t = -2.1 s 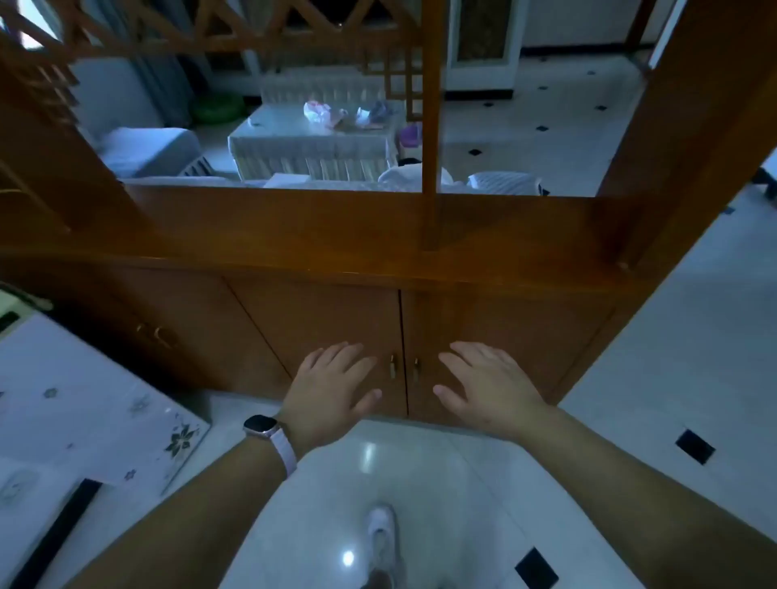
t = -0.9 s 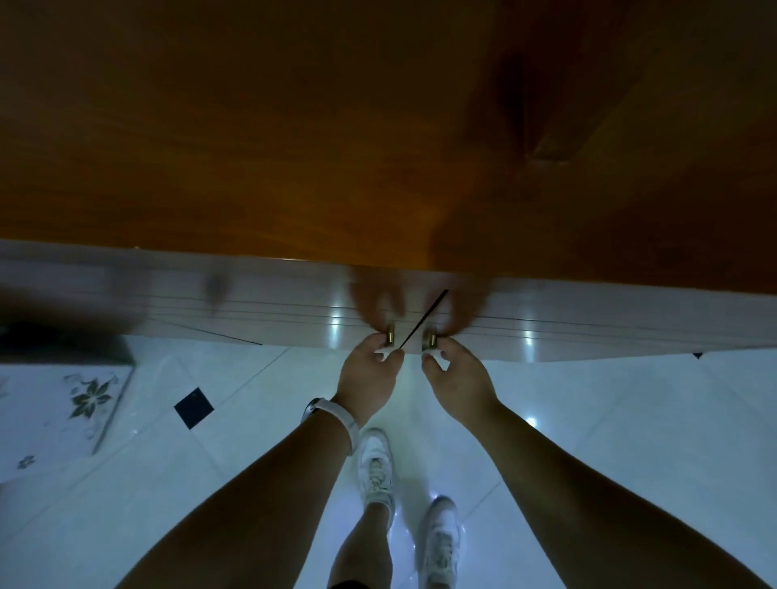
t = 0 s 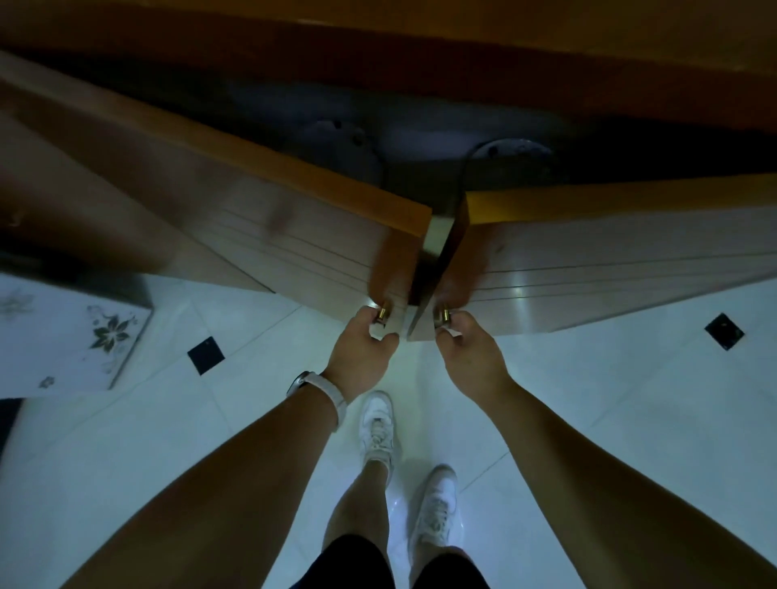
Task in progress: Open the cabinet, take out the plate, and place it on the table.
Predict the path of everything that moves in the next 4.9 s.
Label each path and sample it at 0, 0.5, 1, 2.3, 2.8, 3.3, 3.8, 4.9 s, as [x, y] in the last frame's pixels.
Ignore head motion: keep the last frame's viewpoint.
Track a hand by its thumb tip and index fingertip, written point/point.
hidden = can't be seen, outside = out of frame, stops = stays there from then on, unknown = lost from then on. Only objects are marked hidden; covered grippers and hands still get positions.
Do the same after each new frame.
wooden cabinet door: [273, 225] [230, 242] [189, 255] [185, 292] [186, 284] [144, 282] [112, 290] [112, 290]
wooden cabinet door: [589, 261] [611, 318] [599, 346] outside outside outside outside outside
left hand: [393, 334]/[393, 325] [380, 392]/[353, 384] [346, 400]/[299, 388] outside/[53, 502] outside/[108, 523] outside/[57, 485] outside/[215, 518] [320, 456]/[322, 374]
right hand: [441, 329]/[440, 321] [443, 428]/[464, 408] [457, 428]/[489, 430] outside outside outside outside [640, 496]/[643, 403]

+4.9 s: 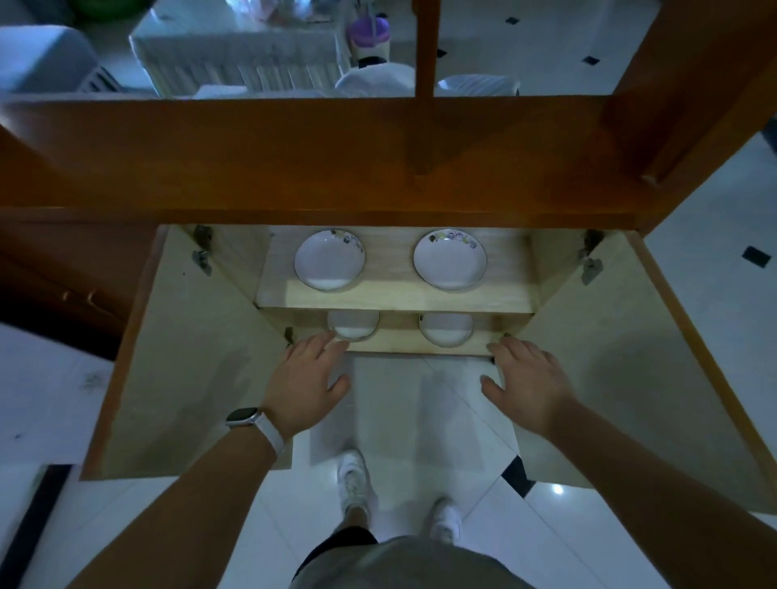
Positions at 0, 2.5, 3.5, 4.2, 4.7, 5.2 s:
white plate with cartoon rim: [330, 260] [327, 266] [330, 305] [458, 371] outside outside
left hand: [343, 378]/[340, 350] [304, 278]/[306, 269] [298, 324]/[296, 312] [403, 369]/[406, 353] outside outside
right hand: [482, 376]/[491, 345] [354, 278]/[353, 273] [367, 330]/[378, 320] [499, 423]/[514, 387] outside unknown

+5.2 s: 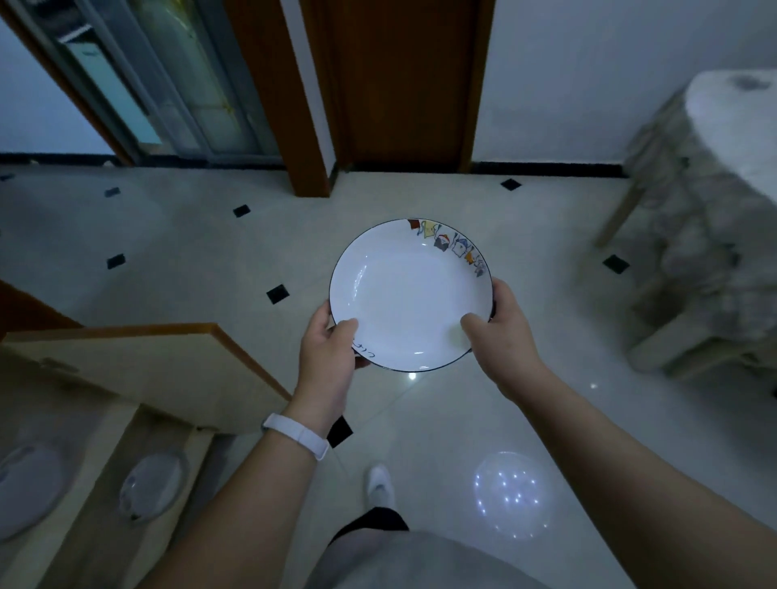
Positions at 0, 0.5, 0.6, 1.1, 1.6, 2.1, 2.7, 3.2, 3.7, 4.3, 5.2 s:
white plate with cartoon rim: [412, 295] [515, 223] [532, 207] [658, 204] outside outside outside outside outside outside outside
left hand: [354, 324]/[357, 296] [459, 236]/[467, 211] [475, 218]/[485, 194] [588, 201]/[609, 180] [752, 213]/outside outside outside outside outside outside outside
right hand: [471, 319]/[468, 282] [562, 259]/[570, 226] [577, 243]/[589, 212] [691, 249]/[722, 225] outside outside outside outside outside unknown

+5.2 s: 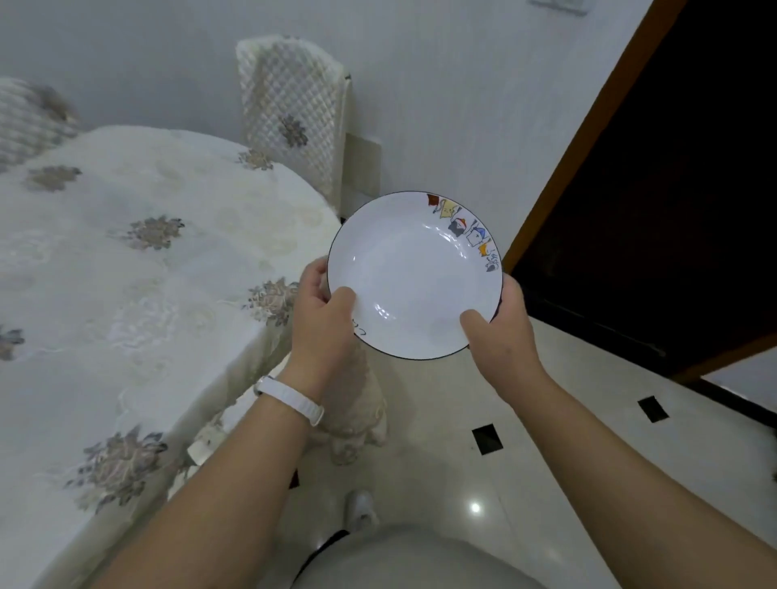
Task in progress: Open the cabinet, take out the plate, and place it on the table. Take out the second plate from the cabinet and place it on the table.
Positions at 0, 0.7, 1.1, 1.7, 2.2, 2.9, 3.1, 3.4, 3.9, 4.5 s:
white plate with cartoon rim: [415, 274] [291, 230] [277, 201] [216, 257] [220, 291] [212, 294] stops
left hand: [348, 296]/[348, 259] [243, 251]/[233, 218] [248, 200]/[232, 170] [194, 257]/[174, 230] [197, 301]/[178, 284] [191, 298]/[169, 304] [204, 295]/[179, 296] [234, 302]/[209, 309] [225, 402]/[189, 425] outside
right hand: [470, 314]/[479, 272] [339, 225]/[332, 194] [324, 178]/[311, 156] [260, 219]/[240, 206] [249, 254]/[236, 245] [250, 243]/[241, 237] [254, 236]/[241, 230] [248, 251]/[231, 254] [239, 337]/[211, 350] outside

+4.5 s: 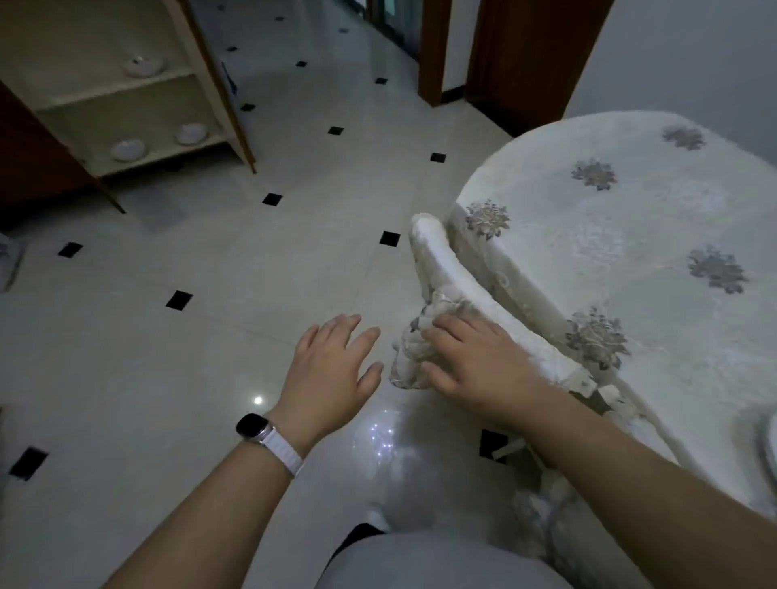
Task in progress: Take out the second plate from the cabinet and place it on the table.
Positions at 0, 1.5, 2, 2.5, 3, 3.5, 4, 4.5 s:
left hand: [373, 366]/[368, 337] [202, 186]/[193, 181] [138, 158]/[135, 155] [65, 112]/[65, 109] [62, 85]/[61, 84] [77, 42]/[73, 40] [80, 36]/[78, 36] [55, 23]/[58, 25]
right hand: [427, 365]/[428, 340] [241, 159]/[245, 159] [173, 139]/[185, 142] [96, 87]/[114, 90] [92, 63]/[107, 70] [104, 23]/[111, 27] [104, 14]/[116, 21] [74, 1]/[90, 11]

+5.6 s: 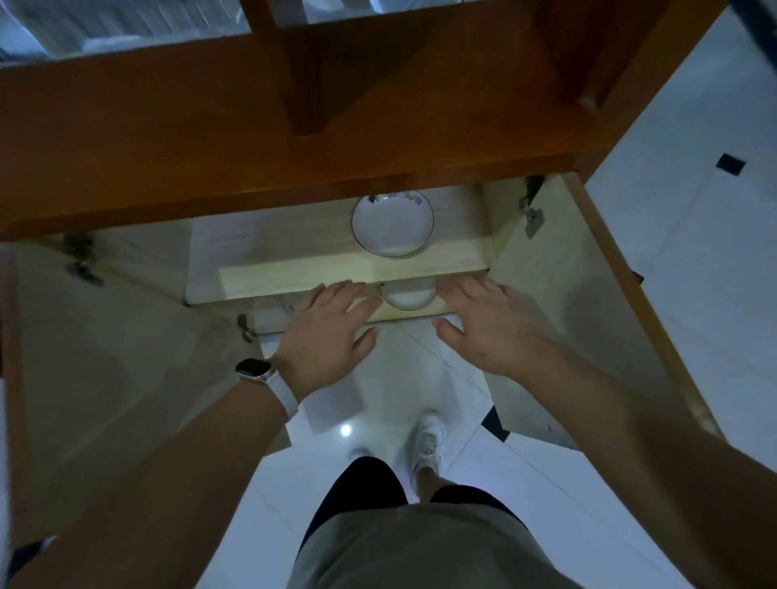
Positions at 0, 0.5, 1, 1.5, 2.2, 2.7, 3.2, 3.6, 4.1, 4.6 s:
white plate with cartoon rim: [392, 222] [392, 222] [392, 222] [394, 222] [412, 259] [430, 291] [458, 286] [495, 306] [742, 538] outside
left hand: [371, 330]/[368, 307] [355, 288]/[353, 273] [366, 260]/[356, 251] [367, 239]/[373, 233] [379, 281]/[370, 266] [388, 323]/[382, 292] [396, 306]/[397, 268] [418, 300]/[433, 260] [607, 435]/[672, 414] outside
right hand: [438, 317]/[439, 288] [427, 288]/[436, 276] [416, 244]/[430, 241] [417, 232]/[422, 224] [450, 276]/[450, 255] [481, 310]/[477, 287] [522, 328]/[526, 286] [552, 381]/[577, 339] outside outside

